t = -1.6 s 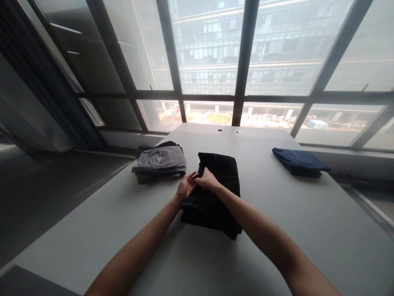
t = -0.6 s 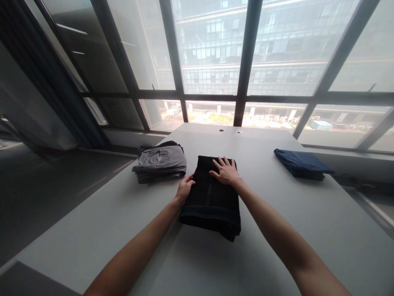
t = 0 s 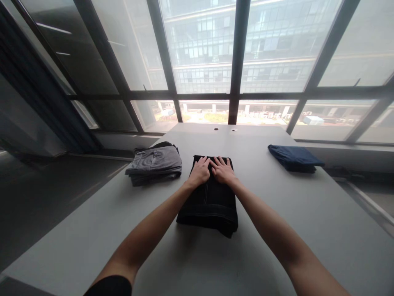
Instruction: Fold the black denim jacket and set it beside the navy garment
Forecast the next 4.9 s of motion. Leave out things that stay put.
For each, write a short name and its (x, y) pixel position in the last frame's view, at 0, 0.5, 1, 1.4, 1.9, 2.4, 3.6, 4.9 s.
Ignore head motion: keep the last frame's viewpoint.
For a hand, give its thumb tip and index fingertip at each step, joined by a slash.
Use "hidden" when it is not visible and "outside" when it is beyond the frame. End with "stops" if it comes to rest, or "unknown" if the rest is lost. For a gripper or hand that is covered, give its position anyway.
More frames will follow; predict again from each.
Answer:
folded black denim garment: (209, 195) (212, 194) (212, 194) (211, 193) (211, 193) (212, 191) (211, 190) (238, 191)
left hand: (207, 168)/(209, 159) (214, 166)/(211, 157) (215, 167)/(212, 159) (215, 168)/(212, 159) (233, 169)/(234, 160) (233, 167)/(235, 162) (212, 160)/(208, 160) (213, 177)/(212, 179)
right hand: (211, 169)/(209, 160) (216, 164)/(221, 157) (222, 163)/(221, 159) (207, 202)/(210, 186) (209, 205)/(211, 186) (207, 209)/(210, 191) (211, 229)/(207, 199) (271, 187)/(270, 196)

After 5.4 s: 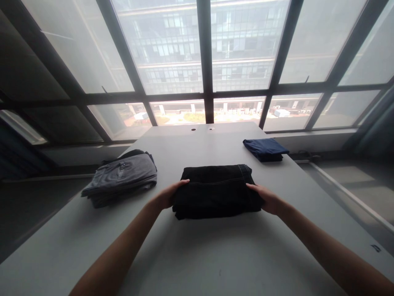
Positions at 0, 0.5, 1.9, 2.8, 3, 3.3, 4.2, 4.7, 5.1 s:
folded black denim garment: (217, 192) (234, 187) (264, 147) (261, 150) stops
left hand: (191, 182)/(193, 187) (203, 182)/(205, 187) (246, 143)/(240, 139) (231, 158)/(230, 151) (211, 173)/(212, 166) (206, 183)/(206, 174) (204, 183)/(207, 179) (199, 181)/(203, 178) (197, 179)/(200, 177)
right hand: (245, 185)/(241, 186) (265, 186)/(261, 180) (287, 142)/(291, 139) (251, 149)/(249, 143) (226, 167)/(225, 161) (211, 180)/(212, 171) (213, 181)/(214, 173) stops

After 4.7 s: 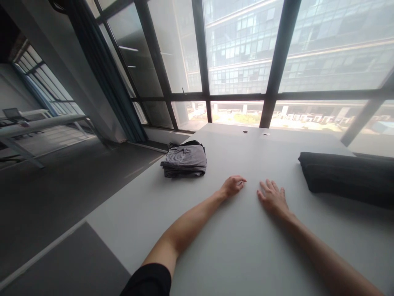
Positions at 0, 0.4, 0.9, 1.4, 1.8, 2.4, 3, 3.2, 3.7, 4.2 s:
gray trousers: (185, 158) (185, 158) (185, 158) (186, 158) (186, 159) (187, 159) (186, 160) (187, 160) (201, 171) (220, 180)
left hand: (243, 184)/(248, 182) (242, 182)/(246, 181) (192, 170)/(193, 166) (186, 171)/(180, 163) (174, 164)/(165, 164) (175, 166)/(166, 166) (173, 165)/(167, 164) (176, 165)/(169, 162) (204, 181)/(194, 176) (229, 203)/(228, 197)
right hand: (260, 190)/(261, 182) (259, 190)/(261, 183) (241, 185)/(237, 178) (221, 189)/(214, 184) (222, 188)/(216, 183) (223, 188)/(217, 184) (223, 187)/(218, 185) (223, 186)/(218, 183) (220, 191)/(221, 171) (234, 190)/(224, 181)

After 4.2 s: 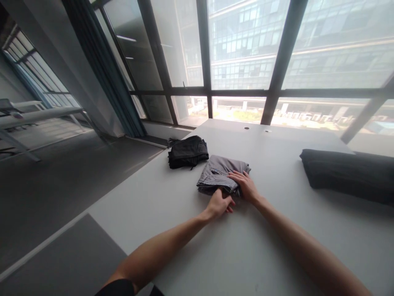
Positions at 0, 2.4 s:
gray trousers: (223, 175) (258, 192)
right hand: (236, 185)/(227, 177) (312, 207)/(321, 197)

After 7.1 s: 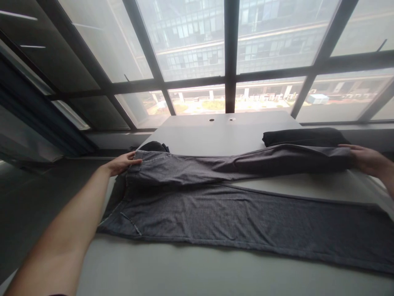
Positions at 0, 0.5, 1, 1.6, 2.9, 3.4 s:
gray trousers: (215, 201) (217, 197) (220, 198) (223, 205) (217, 225) (218, 230)
left hand: (144, 158)/(145, 155) (133, 146)/(133, 149) (149, 149)/(143, 143) (193, 204)/(196, 190) (151, 220)/(153, 203) (146, 223)/(150, 207)

